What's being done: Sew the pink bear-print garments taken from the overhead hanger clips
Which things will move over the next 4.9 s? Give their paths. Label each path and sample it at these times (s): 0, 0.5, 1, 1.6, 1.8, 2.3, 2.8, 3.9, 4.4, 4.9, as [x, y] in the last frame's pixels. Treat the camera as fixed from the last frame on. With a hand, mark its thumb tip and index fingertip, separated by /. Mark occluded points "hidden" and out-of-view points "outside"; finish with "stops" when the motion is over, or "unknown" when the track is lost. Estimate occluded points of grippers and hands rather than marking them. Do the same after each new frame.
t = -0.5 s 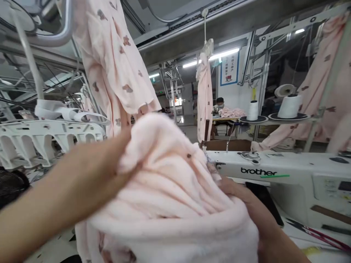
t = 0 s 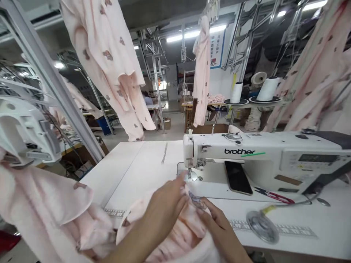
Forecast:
pink bear-print garment: [167, 230] [186, 249] [194, 254] [195, 245] [184, 238] [185, 236] [186, 222] [190, 221] [189, 215] [190, 219]
left hand: [178, 194]/[181, 172] [191, 218]/[191, 198] [191, 229]/[197, 209] [186, 218]/[190, 195] [178, 204]/[176, 185] [186, 200]/[178, 173] [187, 180]/[186, 169] [187, 173]/[188, 168] stops
right hand: [199, 204]/[190, 206] [210, 223]/[199, 209] [198, 222]/[201, 228] [191, 208]/[196, 219] [196, 213]/[194, 215] [195, 205]/[190, 209] [193, 179]/[194, 183] [196, 175]/[198, 177] stops

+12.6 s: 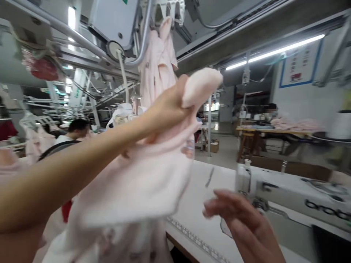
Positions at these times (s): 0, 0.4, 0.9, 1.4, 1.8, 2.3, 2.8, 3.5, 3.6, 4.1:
pink bear-print garment: [140, 183] [201, 213] [207, 243] outside outside outside outside [224, 262] [225, 261] [225, 256]
left hand: [189, 107]/[191, 97] [209, 163]/[206, 147] [211, 221]/[213, 196] [224, 244]/[230, 234] [233, 254]/[233, 233] [233, 260]/[241, 259] [237, 254]/[240, 228] [230, 230]/[225, 211] [229, 228]/[225, 211] [235, 222]/[229, 199]
right hand: [239, 218]/[219, 189] [226, 207]/[214, 199] [247, 247]/[239, 247] outside [244, 257]/[242, 261] [250, 259]/outside [237, 253]/outside [246, 246]/[245, 255] [245, 244]/[246, 256] [245, 235]/[239, 236]

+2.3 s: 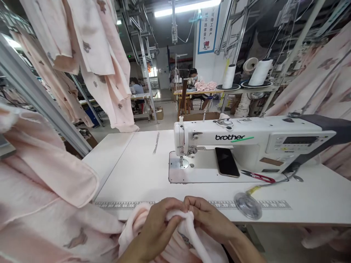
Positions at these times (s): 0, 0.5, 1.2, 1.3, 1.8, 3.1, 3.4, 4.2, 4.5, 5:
pink bear-print garment: [173, 240] [175, 237] [170, 224] [171, 221] [172, 215] [180, 199] [181, 193] [179, 198] [180, 198] [180, 195]
left hand: [178, 214]/[183, 210] [180, 207]/[180, 183] [172, 191]/[167, 176] [172, 189]/[168, 176] [176, 180]/[170, 162] [177, 162]/[179, 157] [176, 162]/[178, 157] [176, 160]/[177, 157] [176, 159]/[177, 157] [176, 159]/[177, 154]
right hand: [188, 207]/[188, 215] [180, 207]/[185, 216] [185, 195]/[185, 202] [185, 194]/[186, 202] [184, 185]/[180, 188] [188, 163]/[189, 166] [188, 163]/[189, 166] stops

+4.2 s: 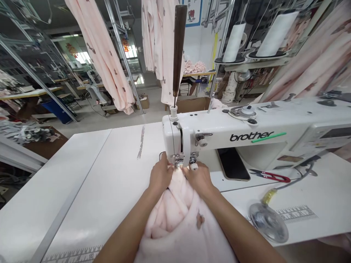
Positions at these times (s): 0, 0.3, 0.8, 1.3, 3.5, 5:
pink bear-print garment: [178, 223] [179, 222] [176, 214] [180, 211] outside outside

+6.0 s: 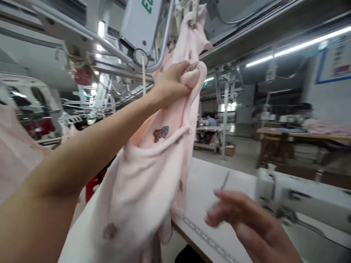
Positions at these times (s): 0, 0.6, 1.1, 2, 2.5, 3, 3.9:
pink bear-print garment: [151, 224] [203, 234] [218, 229] [233, 260] outside outside outside

